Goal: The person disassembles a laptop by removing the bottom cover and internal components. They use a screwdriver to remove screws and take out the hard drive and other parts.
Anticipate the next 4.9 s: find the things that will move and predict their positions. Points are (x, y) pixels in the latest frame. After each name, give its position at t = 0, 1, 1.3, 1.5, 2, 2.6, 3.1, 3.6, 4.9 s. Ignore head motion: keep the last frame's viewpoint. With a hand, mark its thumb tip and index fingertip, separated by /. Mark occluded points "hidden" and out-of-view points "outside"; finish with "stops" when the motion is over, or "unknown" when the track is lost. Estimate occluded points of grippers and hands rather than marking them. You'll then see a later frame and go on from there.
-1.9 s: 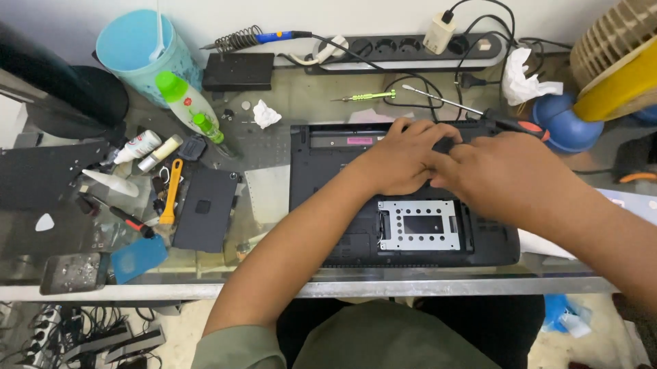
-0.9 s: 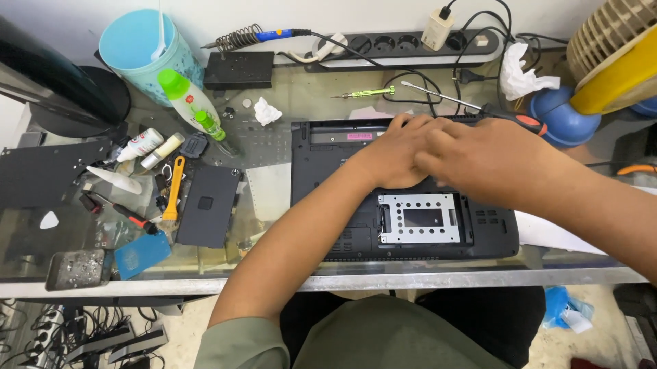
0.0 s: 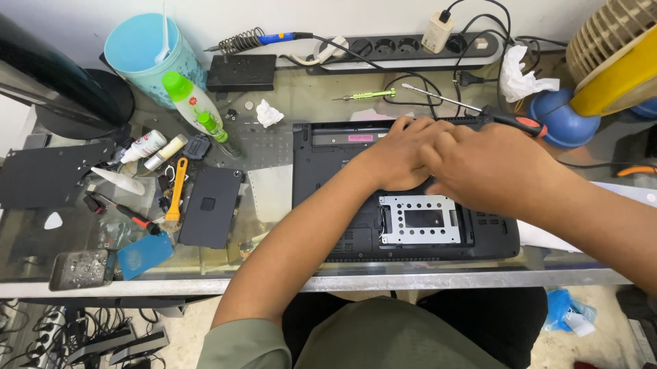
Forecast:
yellow-handled screwdriver: hidden (505, 186) (500, 191) (493, 189) (486, 189) (465, 159) (452, 151) (431, 146) (508, 179)
left hand: (440, 162)/(462, 138) (407, 165)/(431, 171) (407, 168)/(425, 172) (417, 166)/(424, 172) (428, 165)/(426, 172) (398, 149)/(427, 145) (393, 147)/(422, 143) (391, 147)/(418, 143) (404, 155)/(423, 174)
right hand: (432, 194)/(444, 155) (489, 191)/(494, 184) (486, 189)/(490, 187) (481, 187)/(486, 184) (475, 190)/(480, 187) (464, 160)/(463, 153) (455, 151)/(457, 147) (442, 145)/(426, 143) (500, 175)/(509, 174)

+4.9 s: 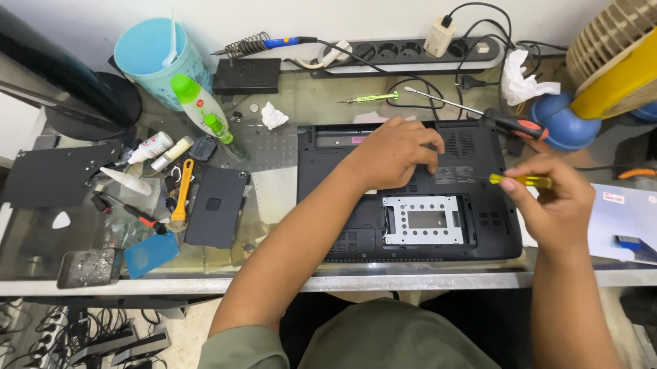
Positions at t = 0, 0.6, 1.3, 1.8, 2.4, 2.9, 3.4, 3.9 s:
yellow-handled screwdriver: (513, 180) (505, 195) (520, 195) (522, 201) (500, 216) (484, 227) (483, 233) (487, 204)
small black vented memory cover: (413, 180) (390, 159) (368, 138) (276, 165) (271, 178) stops
left hand: (409, 157)/(428, 176) (427, 170)/(432, 170) (397, 154)/(381, 115) (295, 162)/(276, 152) (409, 255)/(402, 224) (400, 245)/(404, 231) (398, 241)/(402, 231) (401, 240)/(414, 236)
right hand: (505, 177)/(514, 175) (503, 189)/(508, 191) (525, 186)/(525, 193) (531, 193)/(528, 196) (496, 245)/(478, 231) (472, 233)/(466, 207) (451, 237)/(463, 223) (461, 218)/(481, 191)

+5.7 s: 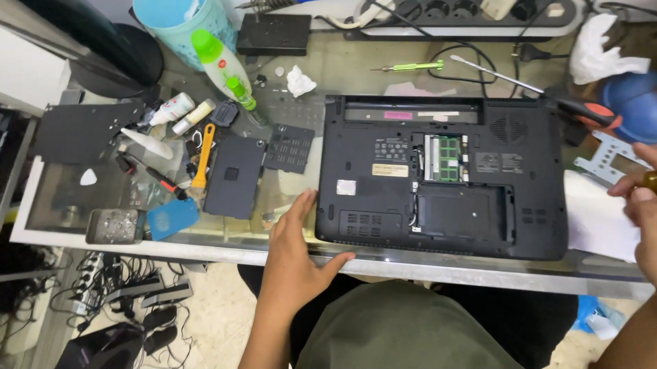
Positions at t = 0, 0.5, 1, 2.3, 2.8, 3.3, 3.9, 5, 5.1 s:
yellow-handled screwdriver: (647, 180) (508, 194) outside (544, 253) hidden hidden (520, 249) (514, 252) (515, 254)
silver metal hard drive caddy: (613, 160) (627, 168) stops
left hand: (352, 257)/(305, 192) (341, 249)/(300, 192) (359, 248)/(310, 193) (363, 245)/(313, 189) (405, 230)/(366, 164) (404, 227)/(358, 161) (405, 226)/(361, 163) (322, 178)/(314, 146) (308, 169)/(306, 140)
right hand: (637, 182)/(637, 146) (519, 198)/(525, 179) outside (540, 265)/(566, 258) (539, 269)/(518, 268) (529, 256)/(552, 256) (570, 260)/(523, 253) (561, 267)/(508, 254) (559, 268)/(505, 254)

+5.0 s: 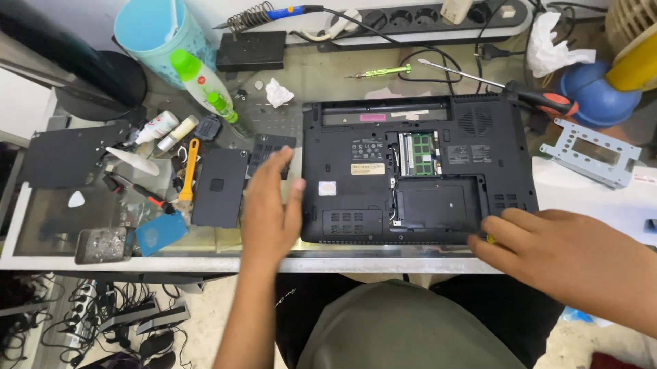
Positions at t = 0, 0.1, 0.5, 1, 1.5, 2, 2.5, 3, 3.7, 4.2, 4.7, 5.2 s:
yellow-handled screwdriver: (491, 239) (491, 241) (493, 237) (495, 232) (498, 227) (556, 241) (559, 236) (567, 238) (576, 240) (562, 241) (550, 241) (563, 236)
left hand: (300, 181)/(292, 152) (287, 173)/(285, 147) (288, 182)/(281, 150) (444, 251)/(443, 216) (482, 242)/(490, 217) (273, 111)/(272, 94) (266, 111)/(272, 93) (276, 121)/(286, 103) (397, 222)/(389, 196) (402, 225)/(389, 197) stops
right hand: (534, 250)/(485, 242) (533, 250)/(482, 242) (542, 242)/(486, 232) (526, 241)/(495, 234) (530, 237)/(505, 233) (572, 255)/(572, 241) (567, 245)/(562, 238) (567, 248)/(558, 233) (574, 250)/(571, 243) (593, 244)/(567, 250) (609, 246)/(576, 241) (563, 247)/(601, 243)

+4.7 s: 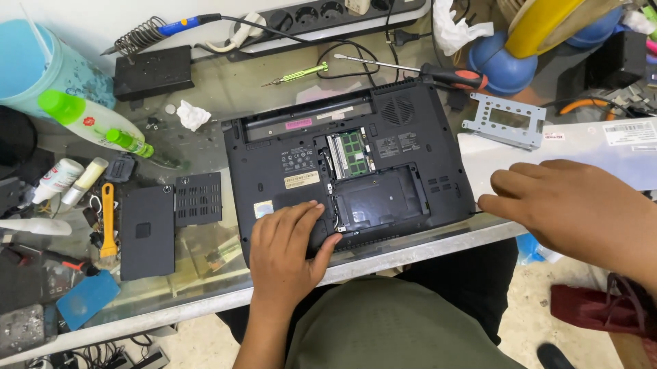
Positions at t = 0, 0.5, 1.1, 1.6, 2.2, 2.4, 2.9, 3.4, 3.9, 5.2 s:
yellow-handled screwdriver: (483, 210) (491, 204) (502, 197) (486, 210) (462, 218) (455, 217) (355, 140) (351, 114) (350, 127) (335, 148)
left hand: (337, 232)/(320, 209) (338, 232)/(320, 210) (338, 232)/(320, 209) (376, 263)/(364, 239) (432, 242)/(430, 222) (399, 228)/(402, 217) (214, 113)/(204, 109) (215, 128)/(204, 119) (209, 137)/(201, 122) (217, 110)/(234, 95)
right hand: (531, 204)/(503, 205) (492, 215)/(522, 204) (539, 205)/(509, 206) (551, 205)/(509, 206) (481, 233)/(464, 211) (469, 233)/(451, 202) (349, 157)/(350, 147) (347, 126)/(345, 102) (354, 142)/(351, 101) (326, 161)/(329, 157)

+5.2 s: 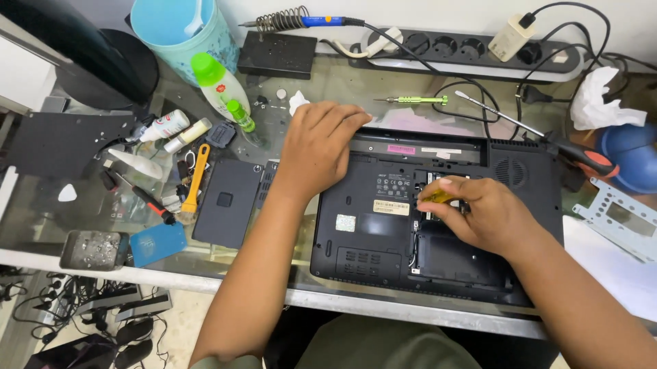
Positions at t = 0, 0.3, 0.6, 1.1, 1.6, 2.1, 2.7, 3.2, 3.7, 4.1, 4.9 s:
yellow-handled screwdriver: (437, 195) (438, 191) (438, 192) (430, 214) (429, 210) (432, 202) (438, 199) (430, 196) (428, 199) (434, 204) (429, 202)
left hand: (347, 126)/(368, 117) (332, 127)/(365, 113) (363, 138)/(380, 121) outside (403, 172)/(417, 159) (428, 217)/(450, 156) (430, 210)/(447, 159) (430, 212)/(444, 150) (431, 215)/(447, 151) (430, 215)/(450, 156) (425, 216)/(448, 170)
right hand: (423, 204)/(426, 200) (426, 197)/(427, 193) (424, 200)/(425, 190) (418, 215)/(435, 204) (429, 204)/(429, 195) (426, 208)/(429, 194) (426, 205)/(436, 189) (423, 213)/(427, 197) (418, 216)/(420, 192) (422, 214)/(425, 190) (426, 197)/(428, 189)

